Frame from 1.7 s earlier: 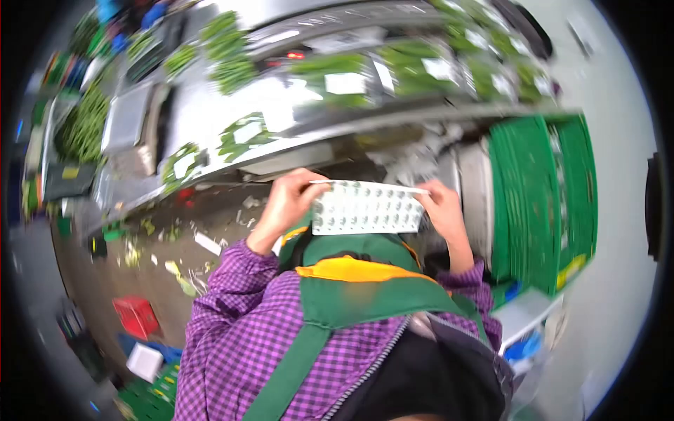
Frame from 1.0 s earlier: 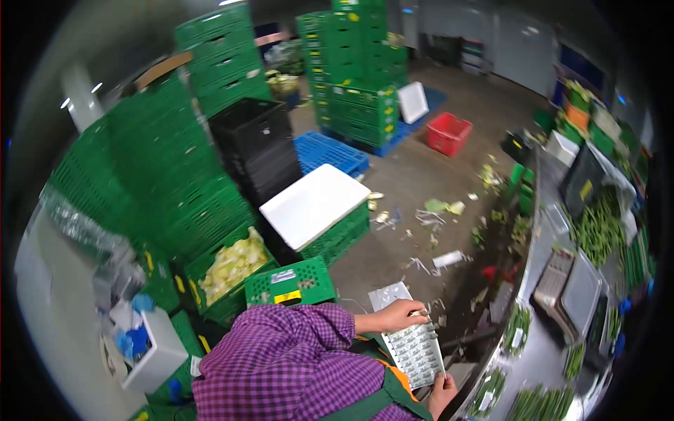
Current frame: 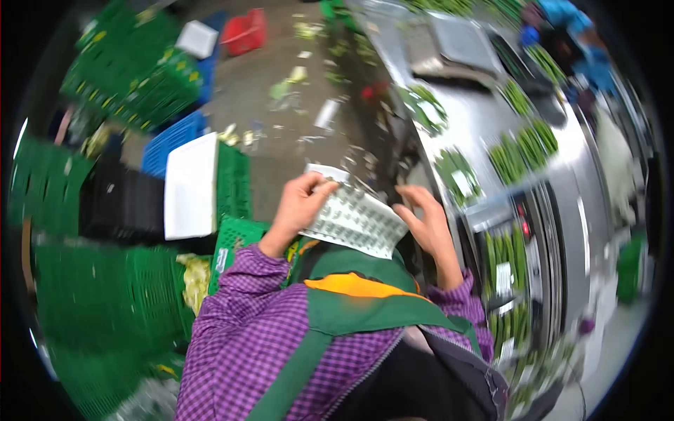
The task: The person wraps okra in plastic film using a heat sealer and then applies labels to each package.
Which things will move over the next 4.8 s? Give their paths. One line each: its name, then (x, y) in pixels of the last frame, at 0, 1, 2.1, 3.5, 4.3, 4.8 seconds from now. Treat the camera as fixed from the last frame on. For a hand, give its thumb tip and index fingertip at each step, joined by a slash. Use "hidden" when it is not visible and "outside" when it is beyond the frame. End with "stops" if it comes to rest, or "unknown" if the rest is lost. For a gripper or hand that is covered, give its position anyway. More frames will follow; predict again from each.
white sheet of stickers: (355, 220) (429, 173) (451, 253) (457, 404) (526, 387) (535, 383)
small oval sticker: hidden hidden (523, 344) hidden (503, 391) hidden
left hand: (333, 187)/(329, 191) (425, 139)/(417, 144) (482, 213)/(473, 213) (496, 377)/(481, 380) (530, 374)/(538, 366) (552, 355)/(555, 352)
right hand: (399, 209)/(403, 193) (460, 168)/(462, 165) (523, 347)/(520, 348) (483, 408)/(486, 408) (526, 386)/(524, 387) (540, 380)/(538, 379)

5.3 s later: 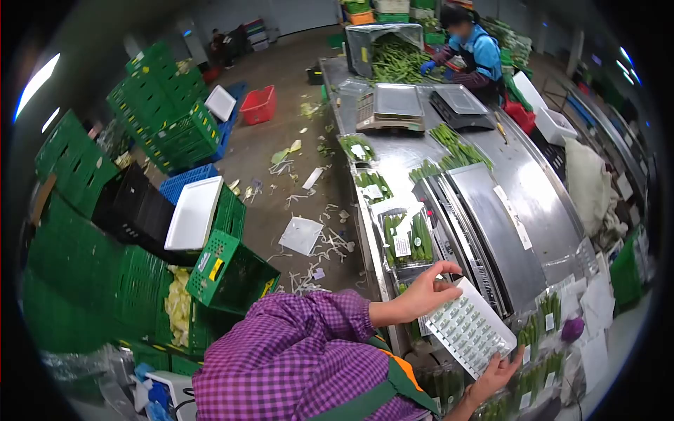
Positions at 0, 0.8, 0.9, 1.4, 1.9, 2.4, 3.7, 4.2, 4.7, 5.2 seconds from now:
white sheet of stickers: (470, 327) (477, 338) (477, 340) (477, 345) (482, 341) (475, 343) (446, 346) (440, 346) (444, 352) (444, 353)
left hand: (458, 289)/(461, 281) (453, 312)/(471, 284) (456, 314)/(475, 286) (460, 305)/(466, 300) (468, 299)/(466, 298) (468, 295)/(461, 296) (441, 308)/(426, 312) (431, 311)/(423, 312) (435, 320)/(429, 322) (436, 319)/(430, 320)
right hand: (497, 355)/(519, 344) (507, 361)/(520, 345) (507, 363)/(518, 348) (505, 369)/(510, 360) (504, 369)/(518, 354) (499, 368)/(501, 363) (482, 359)/(481, 356) (482, 358)/(481, 355) (488, 361)/(488, 360) (490, 363)/(488, 363)

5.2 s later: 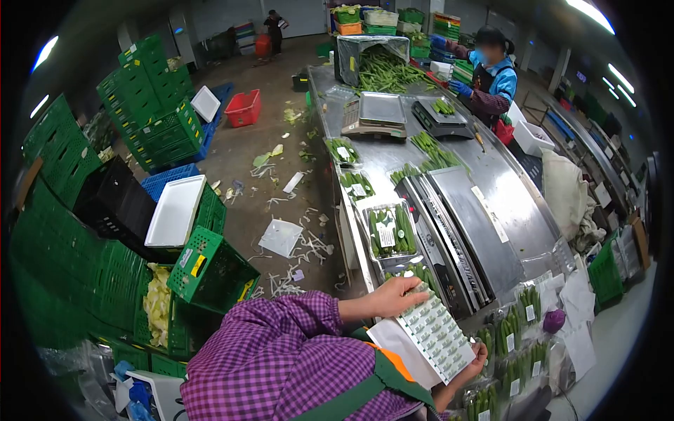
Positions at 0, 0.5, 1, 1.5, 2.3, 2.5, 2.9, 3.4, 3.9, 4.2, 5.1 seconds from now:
white sheet of stickers: (433, 334) (433, 342) (443, 339) (454, 332) (458, 309) (462, 312) (472, 316) (484, 333) (480, 351) (471, 353) (475, 365)
left hand: (425, 297)/(419, 300) (433, 301)/(424, 304) (441, 296)/(441, 299) (453, 288)/(452, 289) (458, 264)/(457, 269) (460, 265)/(460, 270) (467, 274)/(465, 276) (479, 297)/(474, 299) (478, 307)/(477, 310) (485, 311)/(483, 315) (489, 325)/(488, 327)
right hand: (478, 344)/(476, 345) (478, 349)/(479, 347) (505, 354)/(507, 356) (525, 337)/(530, 344) (544, 315)/(541, 317) (539, 309)/(536, 312) (537, 316)/(536, 322) (499, 343)/(503, 336) (496, 362)/(500, 360) (554, 366)/(556, 370) (529, 383)/(526, 385)

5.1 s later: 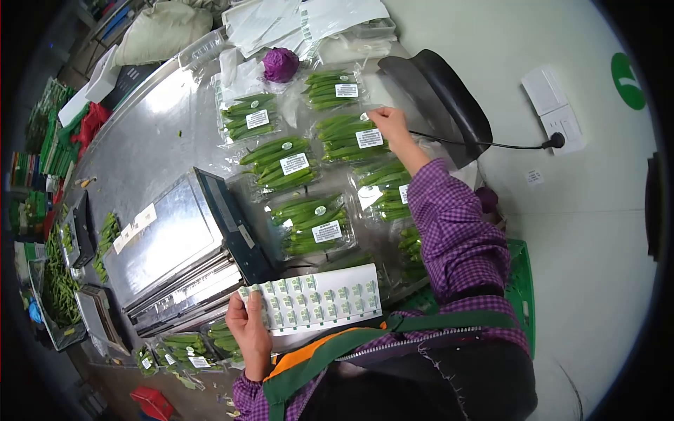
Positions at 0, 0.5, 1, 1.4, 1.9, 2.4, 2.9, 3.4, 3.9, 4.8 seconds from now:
white sheet of stickers: (315, 301) (308, 315) (329, 334) (344, 335) (339, 328) (339, 330) (336, 328) (342, 327) (339, 318) (343, 340)
left hand: (253, 294)/(257, 289) (254, 311)/(257, 316) (273, 323)/(276, 321) (294, 319)/(297, 318) (290, 318)/(292, 313) (294, 320)/(295, 318) (289, 319)/(292, 316) (292, 315)/(295, 313) (285, 318)/(286, 312) (292, 329)/(293, 325)
right hand: (367, 112)/(370, 115) (329, 152)/(327, 141) (339, 321)/(336, 312) (358, 326)/(360, 320) (362, 314)/(359, 301) (362, 315)/(354, 304) (367, 310)/(355, 307) (366, 311)/(360, 309) (408, 175)/(408, 173) (345, 329)/(341, 320)

